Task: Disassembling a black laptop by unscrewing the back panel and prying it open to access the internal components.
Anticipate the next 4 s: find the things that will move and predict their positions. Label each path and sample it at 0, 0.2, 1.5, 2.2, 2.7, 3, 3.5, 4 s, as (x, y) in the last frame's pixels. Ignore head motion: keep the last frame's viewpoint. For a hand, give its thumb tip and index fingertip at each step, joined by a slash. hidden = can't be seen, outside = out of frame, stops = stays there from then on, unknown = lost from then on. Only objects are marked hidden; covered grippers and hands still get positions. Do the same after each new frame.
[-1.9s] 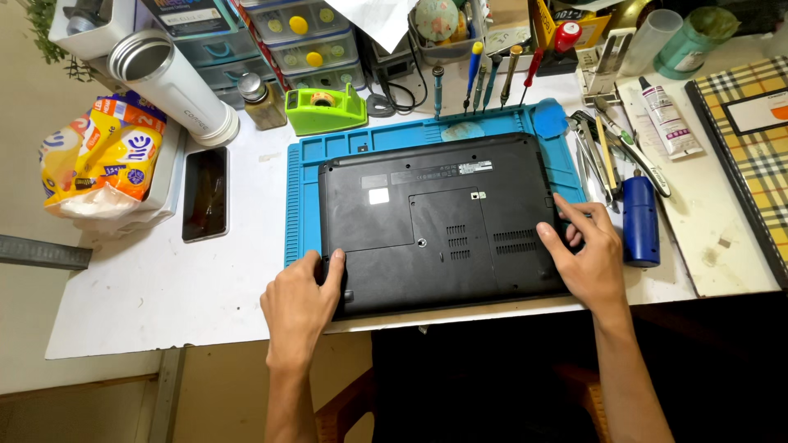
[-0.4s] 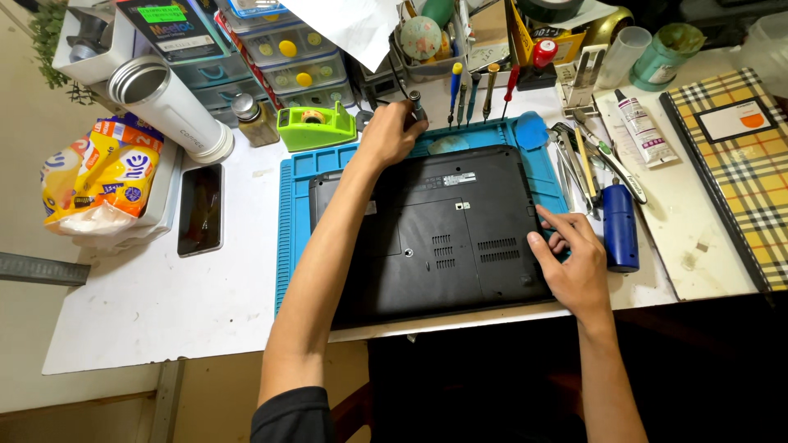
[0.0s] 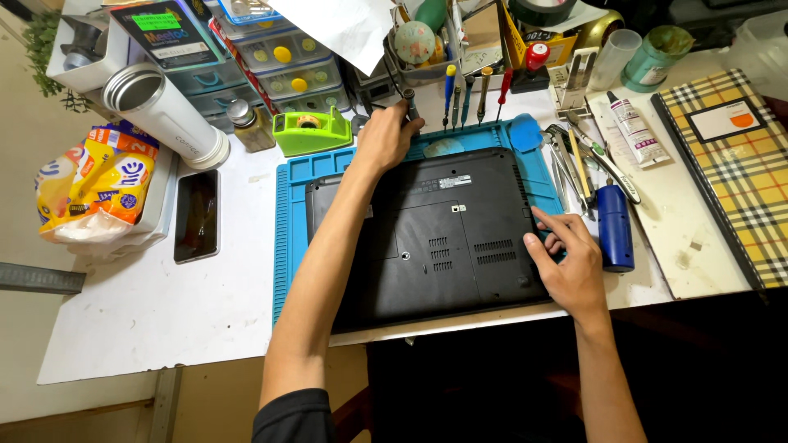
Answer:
small teal and silver precision screwdriver: (411, 107) (413, 104) (310, 206) (342, 218) (343, 228) (344, 228) (352, 229) (361, 224)
left hand: (419, 122)/(410, 116) (422, 121)/(414, 109) (310, 195)/(315, 206) (342, 218)/(345, 218) (347, 226)/(348, 233) (349, 228)/(350, 233) (359, 230)/(359, 234) (367, 229)/(370, 225)

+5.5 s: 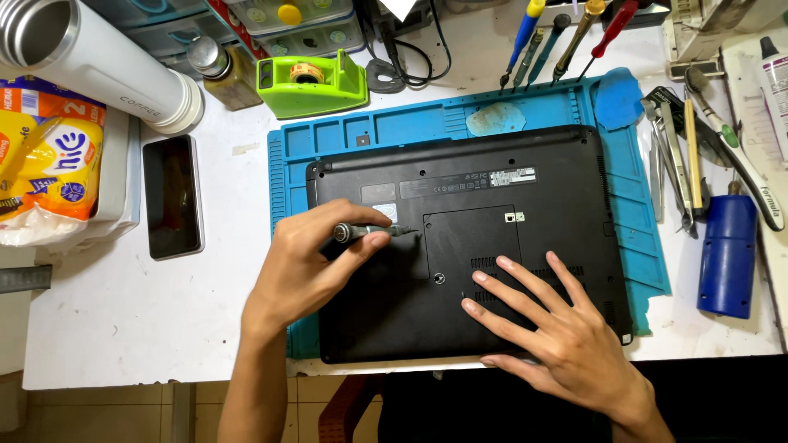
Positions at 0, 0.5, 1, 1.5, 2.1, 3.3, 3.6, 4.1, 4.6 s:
small teal and silver precision screwdriver: (373, 231) (396, 223) (423, 215) (424, 215) (425, 218) (436, 235) hidden hidden hidden
left hand: (383, 238)/(385, 225) (419, 233)/(412, 224) (445, 229)/(411, 225) (447, 230)/(426, 225) (442, 231)/(428, 218) (410, 202)/(411, 232) (442, 215)/(438, 195) (454, 209)/(424, 216) (443, 216)/(414, 220)

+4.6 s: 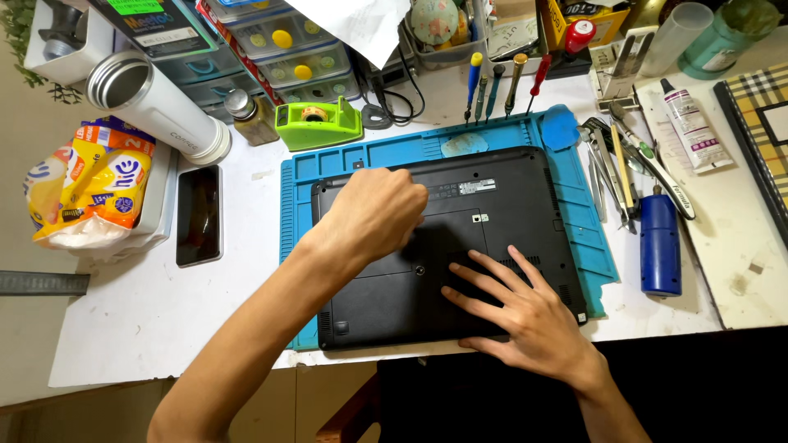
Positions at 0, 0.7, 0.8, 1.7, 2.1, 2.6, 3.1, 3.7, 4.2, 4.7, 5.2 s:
small teal and silver precision screwdriver: hidden (418, 232) (420, 230) (418, 230) (416, 230) (415, 227) (414, 224) (412, 226) (409, 225) (403, 223) (364, 225)
left hand: (419, 216)/(395, 219) (400, 203)/(404, 231) (422, 211)/(406, 211) (394, 218)/(423, 207) (394, 210)/(415, 217) (399, 217)/(431, 211) (433, 215)/(394, 219) (424, 220)/(401, 204) (424, 199)/(392, 210) (407, 215)/(373, 221) (363, 234)/(363, 228)

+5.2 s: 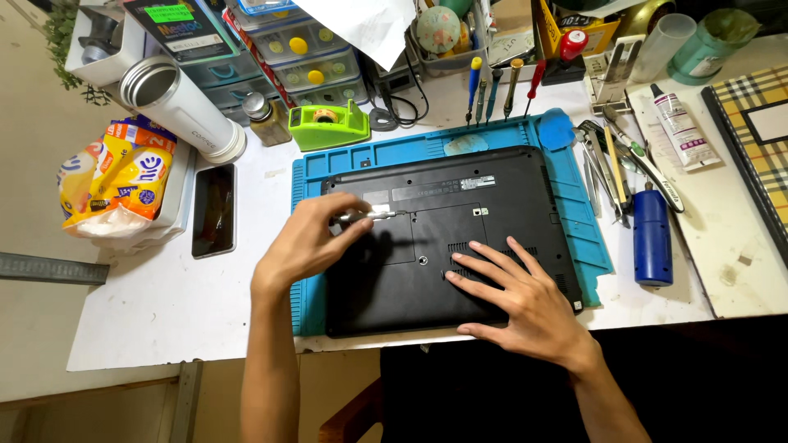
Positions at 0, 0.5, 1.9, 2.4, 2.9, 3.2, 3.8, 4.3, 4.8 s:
small teal and silver precision screwdriver: (373, 215) (405, 245) (418, 256) (412, 249) (443, 212) (463, 206) hidden hidden (425, 181)
left hand: (372, 222)/(372, 218) (409, 254)/(413, 240) (417, 262)/(422, 250) (412, 256)/(416, 244) (431, 213)/(432, 210) (453, 203)/(442, 208) (481, 191)/(484, 200) (450, 189)/(464, 195) (417, 190)/(420, 188)
right hand: (458, 329)/(446, 274) (455, 263)/(453, 240) (455, 264)/(448, 259) (480, 271)/(476, 238) (482, 278)/(476, 243) (481, 278)/(478, 243) (486, 276)/(484, 250) (483, 278)/(482, 247) (485, 257)/(482, 221)

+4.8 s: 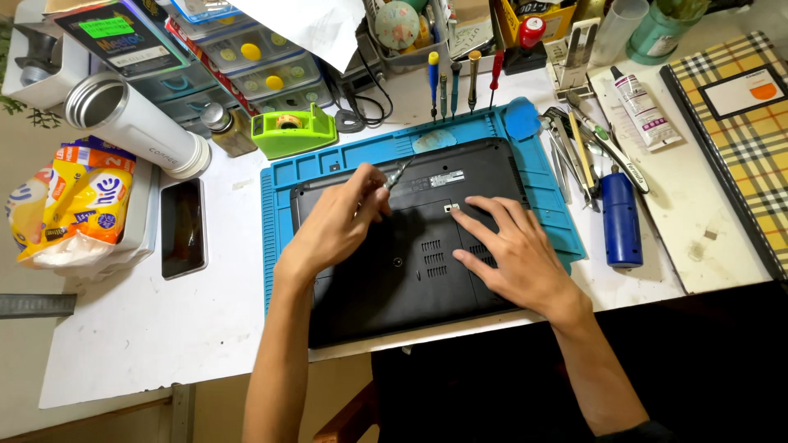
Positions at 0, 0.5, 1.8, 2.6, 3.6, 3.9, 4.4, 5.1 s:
small teal and silver precision screwdriver: (390, 182) (383, 192) (348, 191) (348, 197) (354, 175) (373, 173) hidden hidden
left hand: (383, 192)/(386, 190) (378, 204)/(380, 202) (343, 194)/(353, 207) (345, 199)/(356, 211) (345, 171)/(341, 173) (349, 171)/(356, 181) (359, 174)/(374, 182) (370, 179)/(388, 164)
right hand: (459, 253)/(453, 216) (489, 244)/(478, 228) (451, 284)/(448, 239) (457, 281)/(457, 242) stops

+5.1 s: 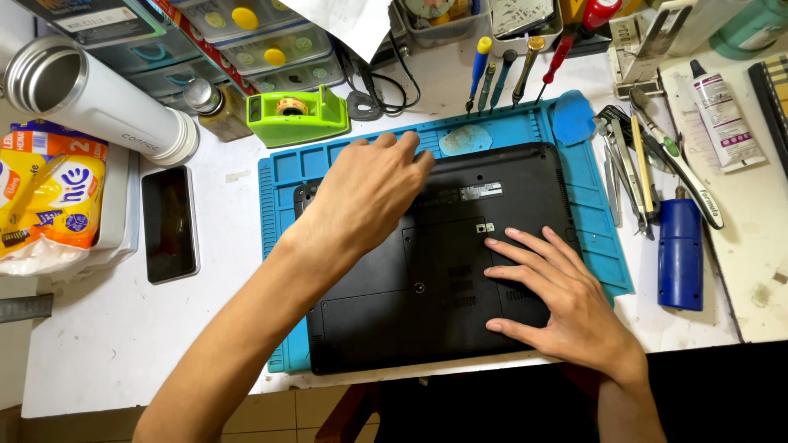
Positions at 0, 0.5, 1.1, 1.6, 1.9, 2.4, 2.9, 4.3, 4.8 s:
left hand: (389, 188)/(412, 172) (385, 181)/(397, 192) (387, 167)/(394, 191) (378, 170)/(387, 192) (375, 174)/(386, 190) (366, 165)/(378, 176) (480, 164)/(464, 157) (477, 150)/(484, 162) (475, 151)/(489, 159)

